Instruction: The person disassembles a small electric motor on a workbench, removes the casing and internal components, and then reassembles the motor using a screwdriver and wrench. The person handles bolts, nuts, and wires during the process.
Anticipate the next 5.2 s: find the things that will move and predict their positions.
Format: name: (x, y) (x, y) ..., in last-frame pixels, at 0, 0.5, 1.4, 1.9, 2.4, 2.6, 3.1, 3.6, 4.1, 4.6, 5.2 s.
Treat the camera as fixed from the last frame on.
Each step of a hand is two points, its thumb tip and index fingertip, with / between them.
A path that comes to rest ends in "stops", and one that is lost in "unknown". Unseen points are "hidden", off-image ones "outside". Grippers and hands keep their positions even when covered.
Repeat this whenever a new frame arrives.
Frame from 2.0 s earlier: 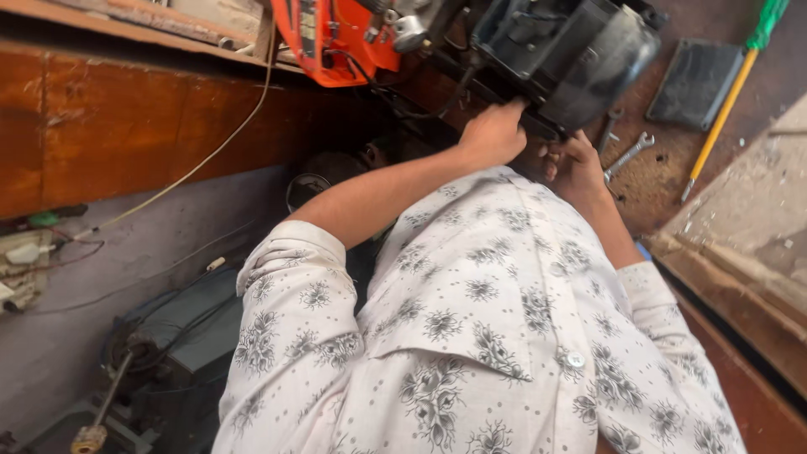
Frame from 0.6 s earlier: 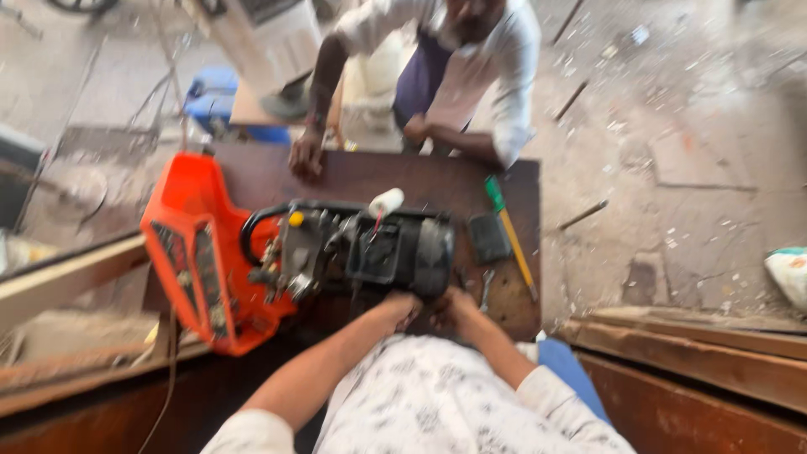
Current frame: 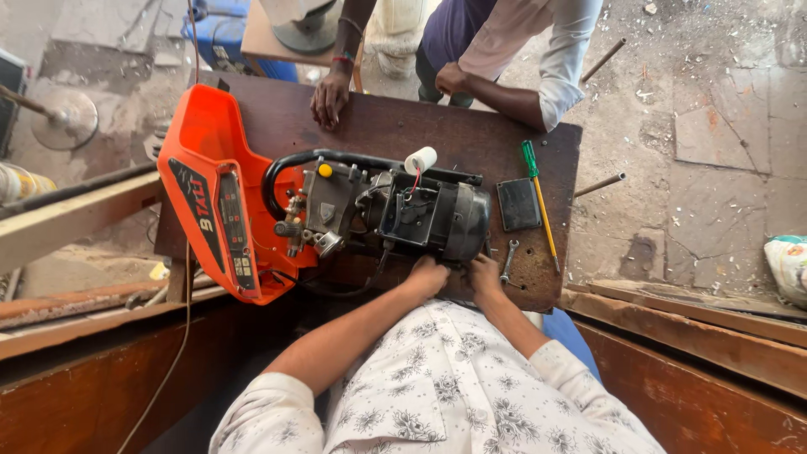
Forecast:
handful of steel nuts and washers: hidden (394, 313) (321, 329) (291, 390) (290, 414) (290, 424) (340, 357) (377, 334) (404, 306) hidden hidden
wooden workbench drawer: hidden hidden hidden hidden hidden hidden hidden hidden (486, 306) (504, 300) (521, 309)
left hand: (447, 268)/(442, 269) (401, 289)/(408, 295) (303, 320)/(323, 301) (275, 379)/(283, 369) (244, 433)/(251, 437) (289, 393)/(298, 402) (356, 336)/(357, 352) (396, 315)/(390, 335) (422, 290)/(413, 308) (498, 284)/(495, 292) (510, 299)/(509, 304)
right hand: (468, 255)/(463, 256) (517, 287)/(510, 279) (396, 268)/(396, 267) unknown

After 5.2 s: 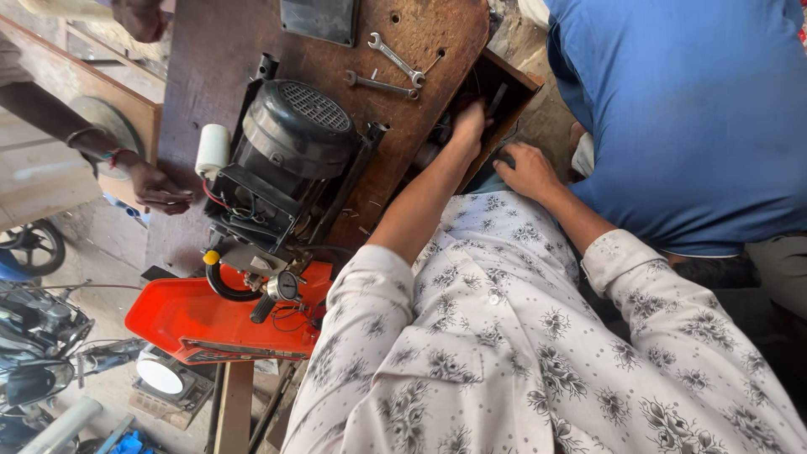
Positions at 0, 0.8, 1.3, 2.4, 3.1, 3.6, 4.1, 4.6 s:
left hand: (480, 94)/(488, 94) (430, 181)/(440, 171) (377, 340)/(381, 328) (440, 352)/(429, 360) (431, 352)/(429, 355) stops
right hand: (495, 162)/(502, 152) (495, 145)/(493, 141) (455, 209)/(455, 197) (381, 344)/(378, 324) (381, 340)/(374, 320) (380, 339)/(372, 318) (379, 333)/(371, 313) (377, 333)/(369, 311)

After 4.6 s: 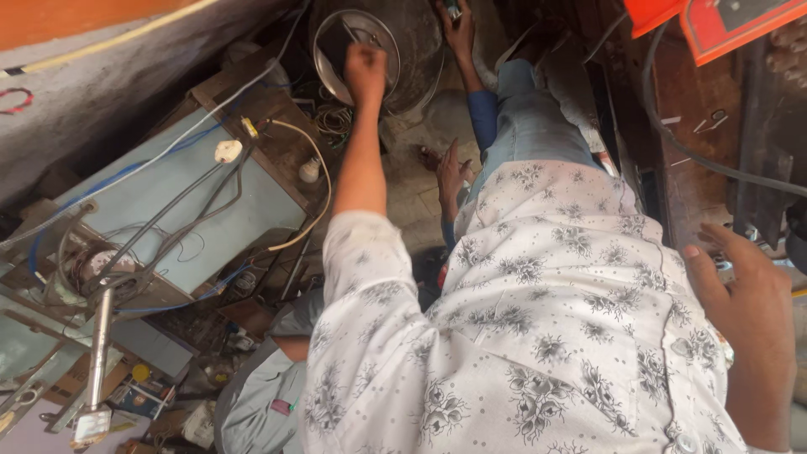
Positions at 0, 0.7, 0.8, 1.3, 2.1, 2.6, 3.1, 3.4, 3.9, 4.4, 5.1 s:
bunch of small dark bolts and nuts: (375, 46) (375, 46) (375, 46) (375, 46) (363, 40) (366, 33) (345, 70) (386, 83) (475, 112) (608, 155) (610, 165)
black phone: (335, 44) (335, 44) (335, 44) (335, 44) (335, 44) (335, 44) (335, 44) (355, 42) (331, 58) stops
left hand: (377, 52)/(373, 55) (381, 74)/(372, 52) (381, 77)/(374, 52) (390, 64)/(384, 66) (364, 39)/(363, 43) (379, 45)/(367, 37) (344, 62)/(353, 64) (346, 22)/(352, 30) (362, 24)/(356, 25) (599, 148)/(604, 137) (470, 61)/(476, 66)
right hand: (696, 255)/(715, 232) (695, 248)/(716, 230) (693, 242)/(717, 229) (688, 251)/(708, 233) (689, 252)/(708, 230) (688, 243)/(707, 220) (689, 244)/(708, 227) (675, 236)/(697, 217) (678, 236)/(700, 219) (644, 113)/(600, 120) (626, 116)/(610, 137)

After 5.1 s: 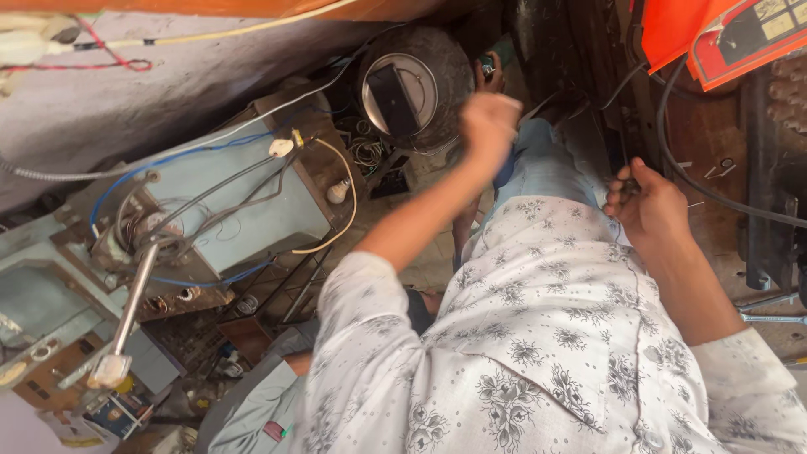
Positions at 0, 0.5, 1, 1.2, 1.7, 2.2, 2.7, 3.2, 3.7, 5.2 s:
motor and pump unit with orange cover: (775, 113) (775, 113) (775, 113) (775, 113) (775, 113) (775, 113) (775, 113) (775, 113) (775, 113) (783, 137)
wooden workbench drawer: hidden hidden hidden hidden hidden (680, 303) (687, 312) (684, 316) (654, 286) hidden
bunch of small dark bolts and nuts: (629, 188) (652, 200) (653, 204) (682, 272) (680, 316) (678, 343) hidden hidden hidden hidden
left hand: (507, 106)/(511, 111) (417, 61)/(415, 68) (642, 216)/(659, 206) (713, 287)/(749, 269) (707, 317)/(712, 309) (653, 280)/(660, 269) (673, 294)/(679, 282) (706, 285)/(710, 273) (728, 298)/(727, 287) (762, 316)/(787, 291)
right hand: (640, 160)/(626, 176) (667, 176)/(647, 191) (719, 185)/(662, 181) (732, 261)/(696, 268) (675, 345)/(662, 341) (686, 351)/(689, 345) (656, 288)/(653, 281) (667, 337)/(667, 332) (641, 299)/(643, 297) outside

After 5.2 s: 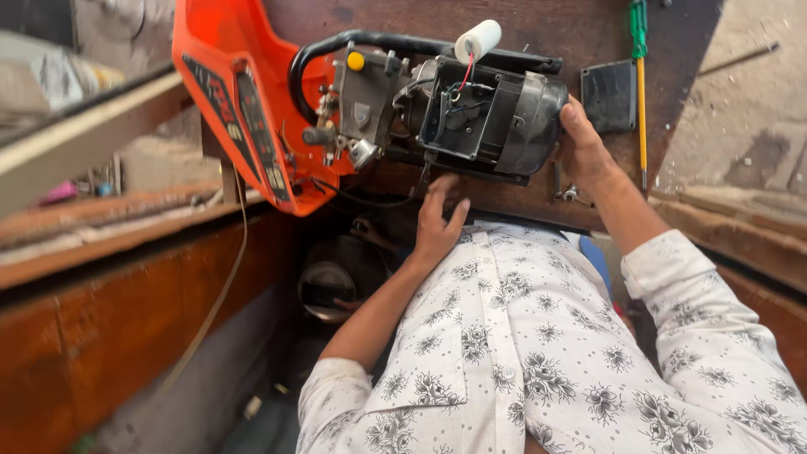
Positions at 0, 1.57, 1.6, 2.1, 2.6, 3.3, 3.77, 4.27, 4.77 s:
motor and pump unit with orange cover: (403, 111) (365, 128) (366, 129) (331, 143) (324, 149) (306, 148) (313, 156) (340, 148) (358, 149)
yellow screwdriver with green handle: (641, 95) (641, 95) (641, 95) (641, 95) (569, 165) (571, 205) (575, 160) (556, 209) (562, 190)
left hand: (466, 201)/(455, 176) (487, 184)/(422, 157) (484, 184)/(421, 157) (472, 190)/(410, 162) (469, 198)/(410, 169) (470, 198)/(401, 168) (473, 207)/(404, 176) (478, 198)/(414, 169) (436, 178)/(392, 131)
right hand: (569, 112)/(540, 92) (505, 103)/(460, 122) (504, 105)/(458, 124) (503, 132)/(505, 123) (596, 63)/(612, 69) (661, 132)/(661, 126) (655, 125)/(652, 115) (495, 82)/(497, 96) (473, 105)/(490, 130)

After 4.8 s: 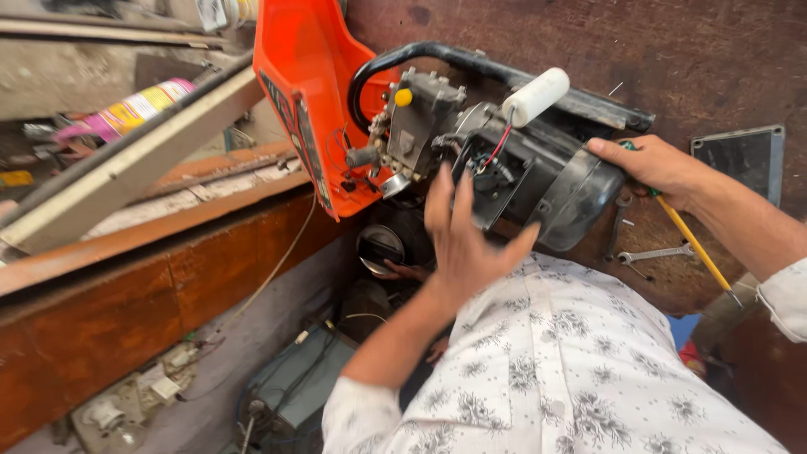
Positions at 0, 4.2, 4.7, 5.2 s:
motor and pump unit with orange cover: (448, 139) (440, 146) (427, 147) (426, 150)
left hand: (523, 239)/(484, 189) (520, 189)/(478, 160) (516, 187)/(476, 159) (516, 182)/(474, 154)

